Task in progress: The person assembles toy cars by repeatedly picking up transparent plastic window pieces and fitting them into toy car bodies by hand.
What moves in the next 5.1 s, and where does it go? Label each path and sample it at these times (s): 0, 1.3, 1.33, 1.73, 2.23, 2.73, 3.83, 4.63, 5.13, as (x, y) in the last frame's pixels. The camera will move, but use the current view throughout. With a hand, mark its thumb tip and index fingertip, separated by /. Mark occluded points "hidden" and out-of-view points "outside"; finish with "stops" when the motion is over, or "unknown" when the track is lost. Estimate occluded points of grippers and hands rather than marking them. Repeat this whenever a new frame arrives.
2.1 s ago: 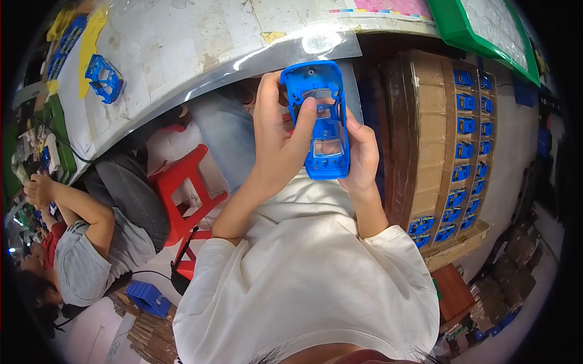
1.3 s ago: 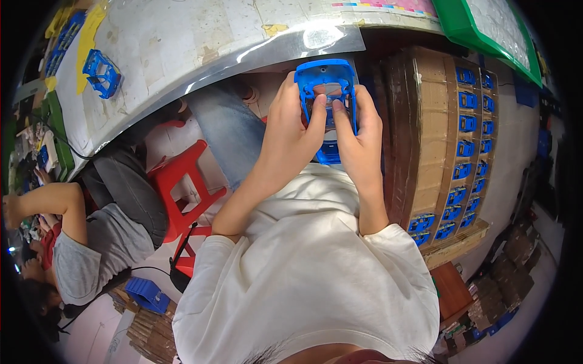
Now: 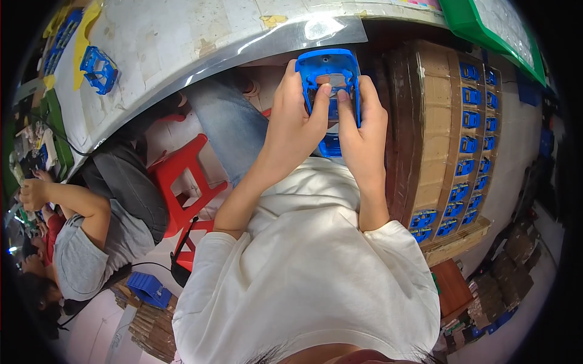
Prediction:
blue toy car body: (330, 100) (321, 89) (324, 86) (233, 82) (128, 33) (110, 45) (133, 55) (137, 71) (147, 70)
clear plastic window piece: (332, 96) (324, 87) (327, 84) hidden hidden hidden hidden hidden hidden
left hand: (330, 87)/(317, 82) (324, 93)/(320, 72) (327, 95)/(318, 70) (257, 79)/(238, 48) (138, 26)/(111, 34) outside (105, 75)/(142, 33) (123, 93)/(159, 40) (115, 86)/(161, 40)
right hand: (342, 92)/(345, 93) (336, 101)/(330, 85) (335, 100)/(330, 84) (270, 150)/(288, 86) (300, 121)/(301, 90) (456, 102)/(460, 98) (468, 88)/(478, 99) stops

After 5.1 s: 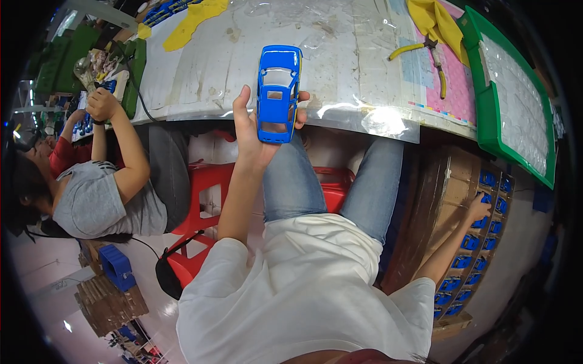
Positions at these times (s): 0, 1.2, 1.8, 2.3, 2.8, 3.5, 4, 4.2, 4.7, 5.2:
blue toy car body: (278, 95) (185, 66) stops
blue toy car body: (483, 199) (484, 228) (424, 176) (424, 179) (425, 180) (422, 182) (419, 182) (417, 182) (412, 181) (392, 173)
clear plastic window piece: hidden (329, 57) (378, 158) (369, 151) (395, 206) (395, 201) (395, 192) (401, 187) (396, 184) (388, 170)
left hand: (243, 87)/(291, 78) (329, 71)/(322, 56) (362, 148)/(379, 154) (355, 169)/(367, 166) (376, 225)/(387, 226) (374, 220)/(392, 218) (372, 208)/(395, 212) (383, 215)/(399, 208) (381, 214)/(392, 186) (383, 162)/(379, 151)
right hand: (483, 191)/(488, 205) (483, 243)/(487, 222) (429, 191)/(405, 149) (429, 194)/(407, 150) (435, 180)/(412, 147) (431, 184)/(412, 153) (426, 185)/(413, 160) (424, 184)/(409, 160) (423, 182)/(405, 156) (385, 178)/(391, 162)

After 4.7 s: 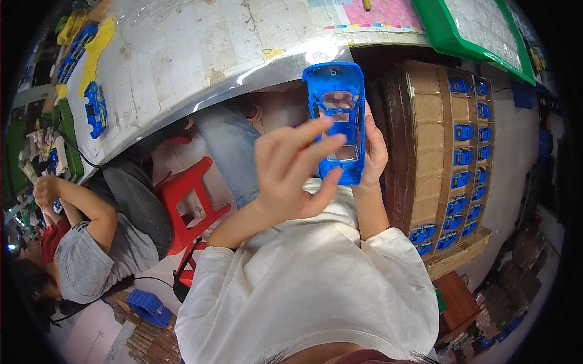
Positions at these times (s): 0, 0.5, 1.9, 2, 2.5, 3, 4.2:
blue toy car body: (338, 123) (320, 119) (311, 109) (310, 109) (315, 107) (314, 107) (139, 98)
clear plastic window piece: (340, 127) (324, 114) (317, 107) (316, 107) (319, 104) (320, 102) hidden
left hand: (334, 169)/(330, 133) (315, 107)/(305, 97) (310, 95)/(300, 89) (309, 96)/(297, 91) (325, 118)/(318, 102) (323, 117)/(307, 92) (132, 111)/(137, 106)
right hand: (372, 113)/(341, 90) (322, 125)/(325, 104) (326, 125)/(318, 105) (327, 124)/(319, 103) (329, 121)/(323, 103) (329, 120)/(327, 101) (460, 144)/(470, 142)

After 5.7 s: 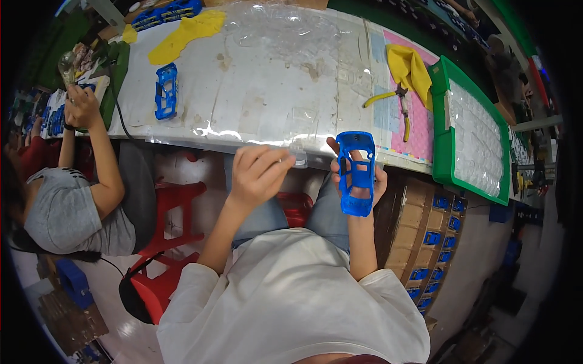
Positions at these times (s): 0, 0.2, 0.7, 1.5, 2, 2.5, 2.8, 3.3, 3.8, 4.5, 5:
blue toy car body: (356, 174) (365, 170) (350, 150) (355, 154) (352, 167) (353, 170) (347, 178) (344, 172) (341, 174) (341, 173) (337, 172)
clear plastic window piece: (293, 151) (287, 114) (293, 109) (355, 175) (350, 172) (350, 171) (343, 181) (341, 168) (338, 168) (337, 168) (333, 167)
left hand: (283, 162)/(289, 156) (256, 129)/(266, 117) (307, 117)/(296, 102) (336, 193)/(342, 192) (335, 196)/(342, 195) (343, 206)/(346, 193) (335, 170)/(327, 144) (338, 160)/(328, 144) (335, 165)/(330, 156) (335, 164)/(330, 156) (332, 159)/(326, 155)
right hand: (381, 166)/(342, 136) (388, 165)/(353, 140) (370, 141)/(339, 126) (374, 149)/(348, 131) (374, 161)/(347, 138) (373, 166)/(347, 143) (366, 172)/(343, 148) (345, 167)/(345, 163) (343, 167)/(343, 164) (342, 168)/(343, 164) (338, 183)/(336, 166)

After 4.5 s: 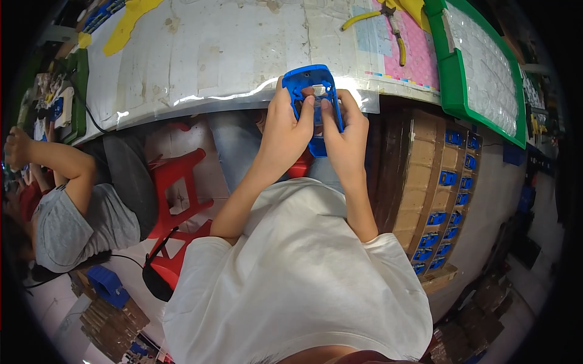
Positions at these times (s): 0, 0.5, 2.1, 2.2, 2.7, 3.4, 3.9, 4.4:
blue toy car body: (314, 109) (307, 108) (134, 60) (122, 72) (114, 71) stops
blue toy car body: (436, 218) (436, 218) (436, 218) (436, 218) (448, 222) (359, 130) (352, 116) (342, 122)
clear plastic window piece: hidden hidden hidden hidden hidden (298, 83) (317, 87) (311, 98)
left hand: (313, 99)/(306, 92) (307, 94)/(299, 91) (143, 57)/(125, 66) (130, 63)/(115, 74) (273, 12)/(282, 2) (278, 102)/(287, 90) (291, 119)/(304, 112) (253, 77)/(254, 58)
right hand: (323, 103)/(324, 99) (321, 123)/(314, 102) (442, 206)/(447, 206) (437, 209)/(443, 214) (450, 212)/(451, 224) (393, 130)/(347, 95) (382, 107)/(341, 86) (372, 112)/(333, 93)

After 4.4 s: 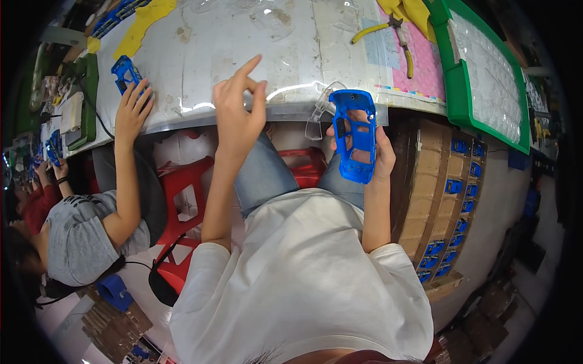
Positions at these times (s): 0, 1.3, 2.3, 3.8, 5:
blue toy car body: (354, 136) (377, 141) (365, 144) (333, 140) (332, 140)
clear plastic window piece: (323, 111) (326, 143) (363, 162) (339, 139) (339, 140)
left hand: (268, 90)/(268, 71) (315, 171)/(320, 167) (345, 183)/(347, 184) (334, 128)/(329, 113) (335, 129)/(325, 112)
right hand: (383, 126)/(344, 106) (402, 128)/(367, 109) (394, 134)/(367, 115) (340, 147)/(345, 128) (347, 154)/(344, 135)

